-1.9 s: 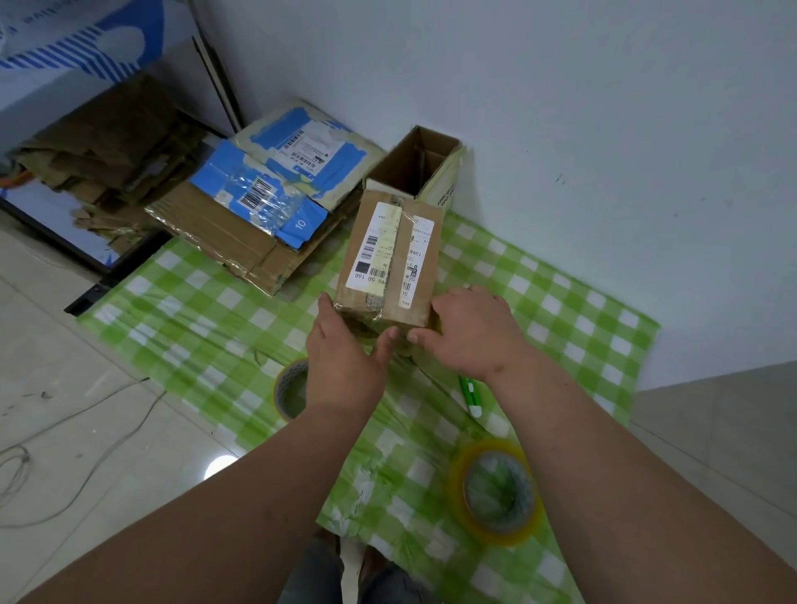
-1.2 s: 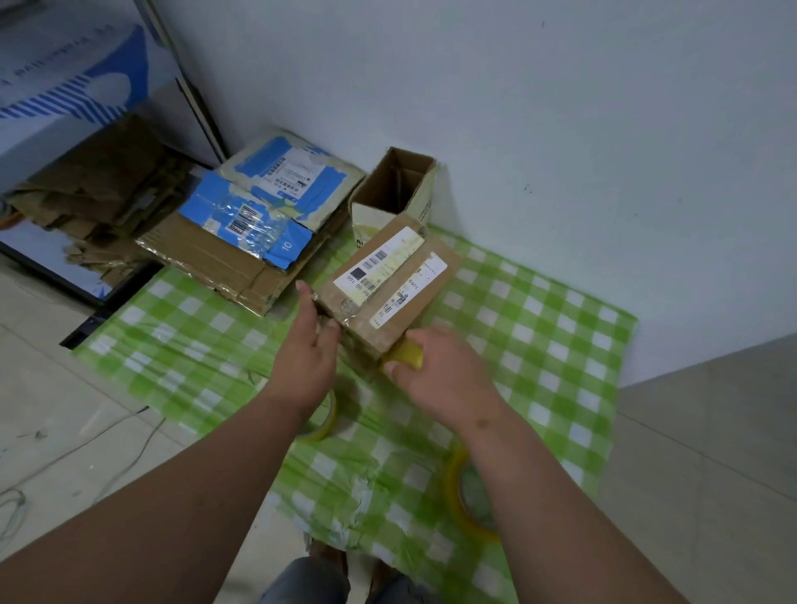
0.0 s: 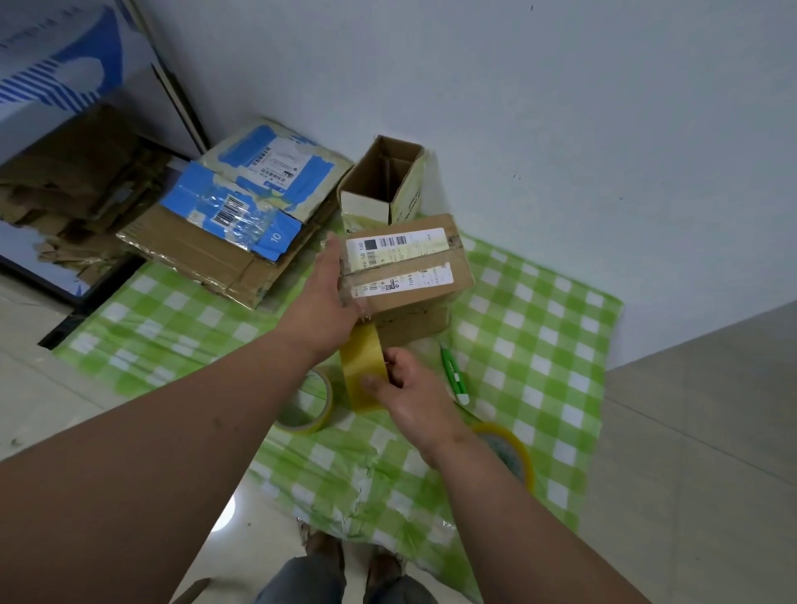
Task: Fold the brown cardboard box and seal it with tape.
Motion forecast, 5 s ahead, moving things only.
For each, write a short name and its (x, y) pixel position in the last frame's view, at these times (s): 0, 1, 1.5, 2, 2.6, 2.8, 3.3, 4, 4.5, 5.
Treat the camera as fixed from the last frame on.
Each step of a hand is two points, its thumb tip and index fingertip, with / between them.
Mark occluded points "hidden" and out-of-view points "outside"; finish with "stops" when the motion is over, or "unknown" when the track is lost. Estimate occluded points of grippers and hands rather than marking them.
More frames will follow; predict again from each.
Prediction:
brown cardboard box with white labels: (405, 274) (382, 269) (396, 258) stops
yellowish packing tape roll: (364, 367) (355, 390) (358, 370) (359, 377) (371, 382) (369, 382) (368, 383) (367, 382) stops
green utility knife: (455, 375) (455, 375) (455, 375) (449, 355) (425, 322) (389, 323) (369, 327) (369, 326) (419, 325) (423, 357)
left hand: (363, 298)/(331, 229) (348, 302)/(316, 232) (349, 308)/(345, 327) (348, 346)/(348, 324) (347, 347)/(344, 323) (347, 345)/(342, 332) (350, 347)/(345, 327) (352, 347)/(345, 318) (355, 344)/(352, 312) (360, 304)/(342, 292)
right hand: (364, 376)/(362, 359) (357, 380)/(362, 397) (407, 359)/(400, 364) (458, 375)/(460, 368) (416, 335)/(419, 331) (388, 330)/(387, 329) (367, 328)/(371, 325) (369, 322)/(366, 316) (414, 320)/(416, 319) (438, 345)/(430, 330)

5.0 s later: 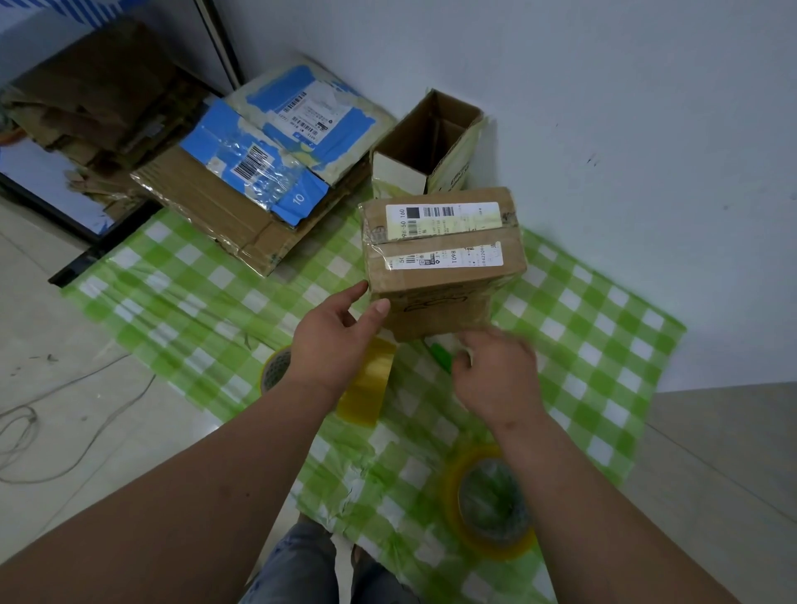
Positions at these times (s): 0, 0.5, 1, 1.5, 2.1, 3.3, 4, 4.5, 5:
brown cardboard box with white labels: (442, 255) (443, 246) (441, 247) (438, 255) (429, 281) (498, 265) stops
yellowish packing tape roll: (367, 382) (368, 377) (367, 377) (365, 376) (360, 370) (411, 363) (443, 350) (488, 404) (543, 389)
left hand: (378, 294)/(361, 275) (364, 286)/(369, 281) (363, 275)/(377, 312) (346, 272)/(368, 297) (352, 278)/(329, 256) (406, 323)/(424, 277) (442, 275)/(465, 237) (475, 281)/(517, 225) (442, 301)/(440, 284)
right hand: (461, 351)/(455, 330) (396, 289)/(427, 241) (435, 271)/(431, 242) (494, 263)/(527, 235) (460, 342)/(500, 252) (520, 340)/(532, 335) (428, 389)/(423, 365) (493, 368)/(503, 408) (538, 363)/(557, 391)

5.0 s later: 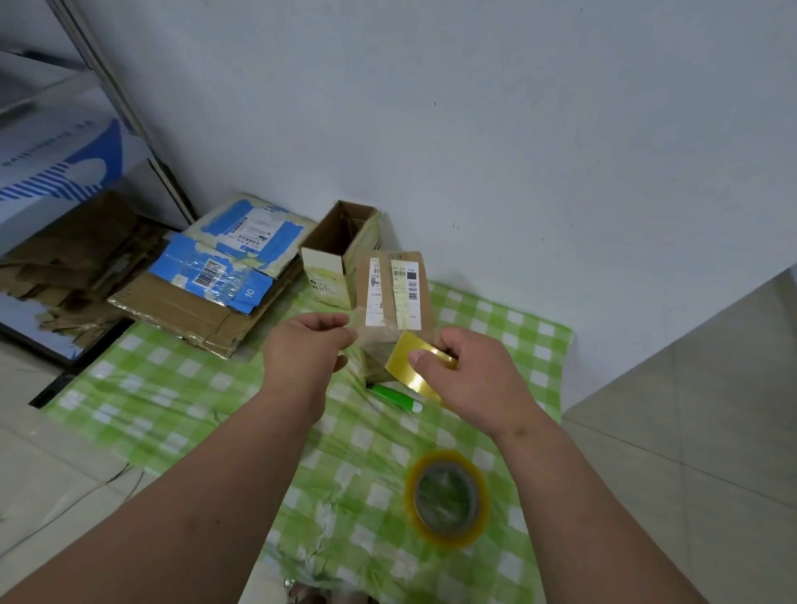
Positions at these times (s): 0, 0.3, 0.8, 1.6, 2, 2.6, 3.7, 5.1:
yellowish packing tape roll: (421, 367) (429, 371) (459, 356) (467, 330) (491, 326) (492, 342) (443, 362) (432, 362)
left hand: (353, 331)/(348, 319) (348, 328)/(344, 332) (362, 323)/(353, 309) (360, 314)/(355, 317) (342, 324)/(341, 323) (339, 333)/(334, 335) (342, 336)/(353, 334) (335, 346)/(339, 340)
right hand: (411, 350)/(431, 368) (411, 349)/(420, 360) (462, 335)/(458, 345) (468, 310)/(471, 320) (463, 301)/(477, 315) (450, 314)/(472, 328) (436, 338)/(433, 337) (406, 345)/(426, 343)

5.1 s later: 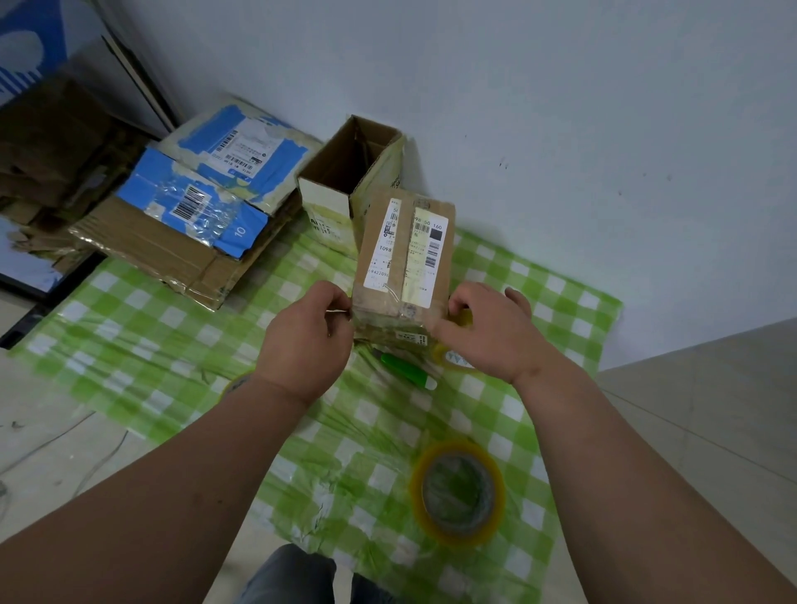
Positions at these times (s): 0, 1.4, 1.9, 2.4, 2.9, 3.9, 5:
brown cardboard box with white labels: (403, 266) (401, 267) (412, 265) (406, 266) (398, 252) stops
yellowish packing tape roll: (458, 345) (462, 347) (453, 365) (368, 371) (352, 355) (349, 381) (351, 363)
green utility knife: (406, 370) (406, 370) (406, 370) hidden hidden hidden (388, 372)
left hand: (340, 315)/(345, 311) (350, 311)/(349, 314) (338, 277)/(345, 261) (366, 307)/(337, 249) (357, 282)/(328, 234) (350, 269)/(349, 267) (344, 320)/(346, 325)
right hand: (428, 321)/(453, 319) (444, 338)/(451, 322) (429, 339)/(436, 322) (367, 359)/(390, 326) (349, 354)/(369, 317) (366, 340)/(360, 370) (401, 361)/(397, 354)

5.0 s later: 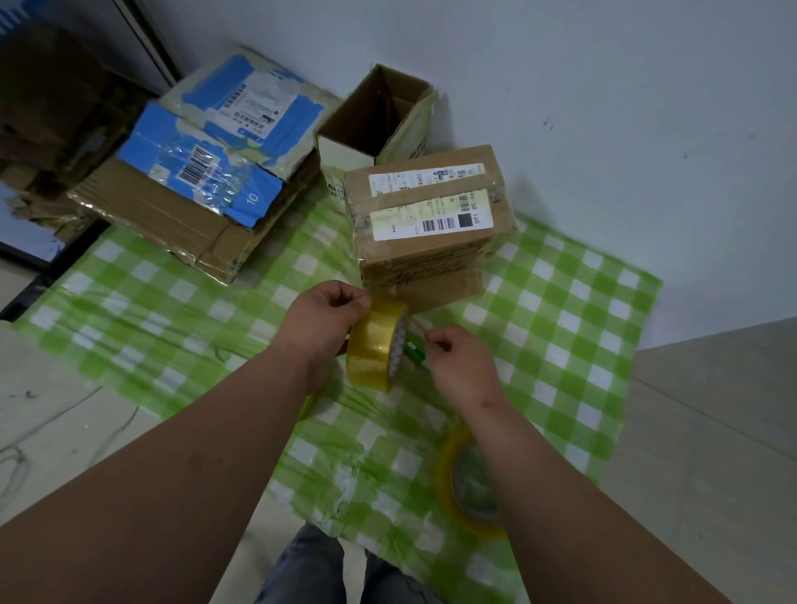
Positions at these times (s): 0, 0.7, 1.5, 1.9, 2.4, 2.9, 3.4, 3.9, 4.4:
yellowish packing tape roll: (376, 344) (377, 344) (383, 347) (384, 351) (384, 352) (384, 351) (374, 352) (366, 355) (357, 354)
green utility knife: (416, 354) (431, 339) (426, 303) (422, 312) (400, 305) (399, 295) (432, 291) (431, 344) (410, 358)
right hand: (429, 342)/(423, 334) (444, 362)/(440, 338) (430, 312)/(426, 310) (431, 296)/(421, 319) (404, 303)/(401, 304) (396, 297)/(401, 299) (429, 295)/(436, 299) (445, 358)/(434, 325) (390, 271)/(408, 215)

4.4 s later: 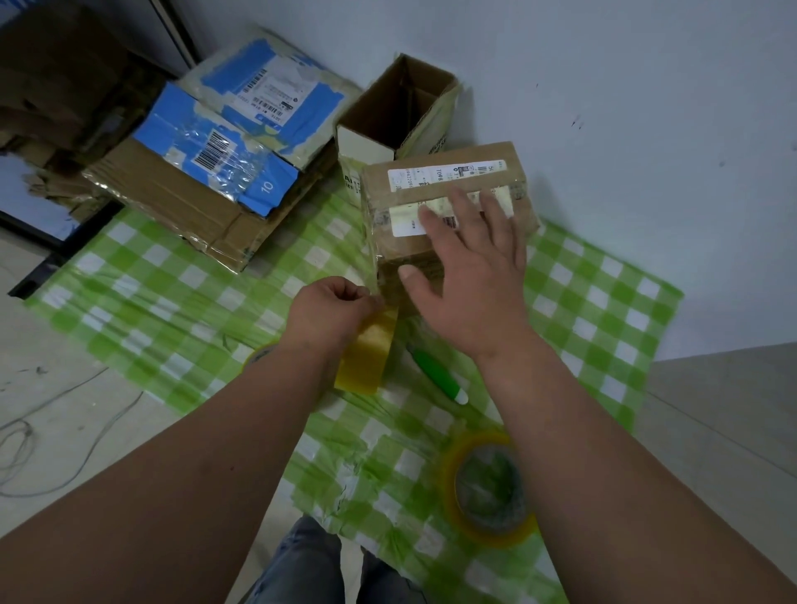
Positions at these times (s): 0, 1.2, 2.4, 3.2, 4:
yellowish packing tape roll: (366, 351) (351, 341) (346, 334) (354, 346) (372, 396)
left hand: (382, 291)/(371, 303) (371, 254)/(354, 293) (352, 264)/(355, 287) (362, 287)/(363, 293) (381, 324)/(384, 316)
right hand: (406, 268)/(426, 211) (391, 264)/(421, 217) (368, 259)/(420, 223) (405, 290)/(410, 281) (405, 334)/(399, 346)

